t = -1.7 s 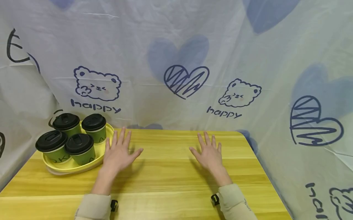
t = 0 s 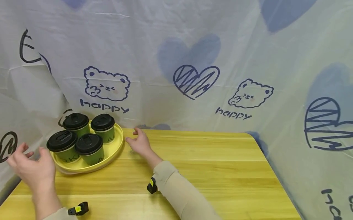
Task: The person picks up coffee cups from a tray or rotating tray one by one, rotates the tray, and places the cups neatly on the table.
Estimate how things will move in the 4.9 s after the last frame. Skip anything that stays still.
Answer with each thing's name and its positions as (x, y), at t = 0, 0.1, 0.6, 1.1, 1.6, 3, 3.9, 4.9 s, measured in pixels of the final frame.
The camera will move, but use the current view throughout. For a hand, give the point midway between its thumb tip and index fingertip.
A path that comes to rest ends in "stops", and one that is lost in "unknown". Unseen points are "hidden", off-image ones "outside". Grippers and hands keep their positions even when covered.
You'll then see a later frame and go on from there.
yellow rotating tray: (88, 148) (88, 148) (89, 147) (89, 148) (108, 149) (164, 147) stops
green cup with black lid: (91, 149) (91, 149) (91, 149) (92, 149) (112, 150) (170, 152) stops
green cup with black lid: (104, 128) (104, 128) (104, 128) (106, 128) (123, 129) (178, 131) stops
green cup with black lid: (64, 147) (64, 147) (64, 147) (66, 146) (87, 146) (148, 144) stops
green cup with black lid: (77, 125) (77, 125) (77, 125) (79, 125) (97, 126) (155, 126) stops
left hand: (39, 143) (42, 147) (57, 155) (68, 160) (83, 153) (137, 144) stops
right hand: (132, 131) (129, 133) (123, 139) (123, 141) (138, 141) (190, 145) (176, 147) (173, 148)

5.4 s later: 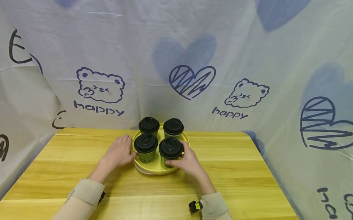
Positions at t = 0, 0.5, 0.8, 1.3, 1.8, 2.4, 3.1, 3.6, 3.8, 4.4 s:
green cup with black lid: (170, 153) (172, 151) (173, 150) (177, 147) (183, 144) (190, 141) (201, 140) (207, 140) (210, 141) (221, 143)
right hand: (171, 149) (173, 147) (173, 146) (176, 143) (182, 141) (189, 139) (200, 137) (205, 138) (208, 138) (218, 139)

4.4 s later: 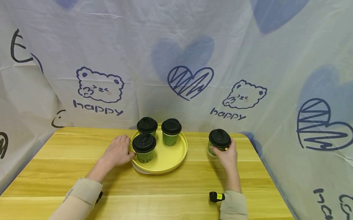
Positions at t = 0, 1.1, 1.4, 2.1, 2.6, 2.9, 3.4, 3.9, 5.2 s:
green cup with black lid: (218, 143) (242, 149) stops
right hand: (216, 140) (239, 147) (241, 147) (241, 147) (244, 145) (244, 141) (234, 134) (215, 131) (185, 145)

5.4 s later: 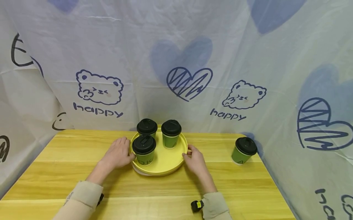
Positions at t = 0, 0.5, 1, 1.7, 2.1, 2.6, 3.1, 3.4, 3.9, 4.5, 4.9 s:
green cup with black lid: (171, 134) (172, 134) (172, 135) (173, 137) (174, 137) (174, 139) stops
green cup with black lid: (145, 150) (145, 150) (143, 148) (142, 146) (142, 145) (141, 143) (141, 142) stops
green cup with black lid: (147, 129) (148, 129) (150, 128) (151, 129) (152, 128) (154, 129) (155, 128) stops
right hand: (184, 147) (183, 148) (181, 151) (185, 147) (184, 148) (183, 151) (183, 149) (184, 148) (183, 151) (183, 141) (180, 139)

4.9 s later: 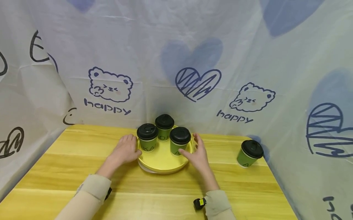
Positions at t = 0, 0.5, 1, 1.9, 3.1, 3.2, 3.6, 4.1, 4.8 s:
green cup with black lid: (179, 141) (180, 142) (180, 142) (181, 142) (194, 137) (196, 137) (205, 140) (215, 146) (225, 151)
right hand: (186, 139) (182, 137) (179, 138) (182, 138) (193, 134) (195, 135) (204, 137) (213, 142) (223, 147)

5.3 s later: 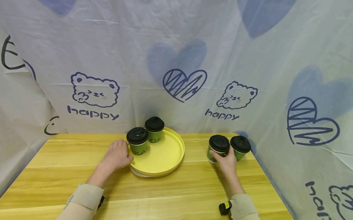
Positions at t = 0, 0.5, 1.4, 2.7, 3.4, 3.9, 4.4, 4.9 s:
right hand: (215, 145) (215, 146) (222, 151) (184, 142) (182, 144) (181, 146) (181, 149) (180, 151)

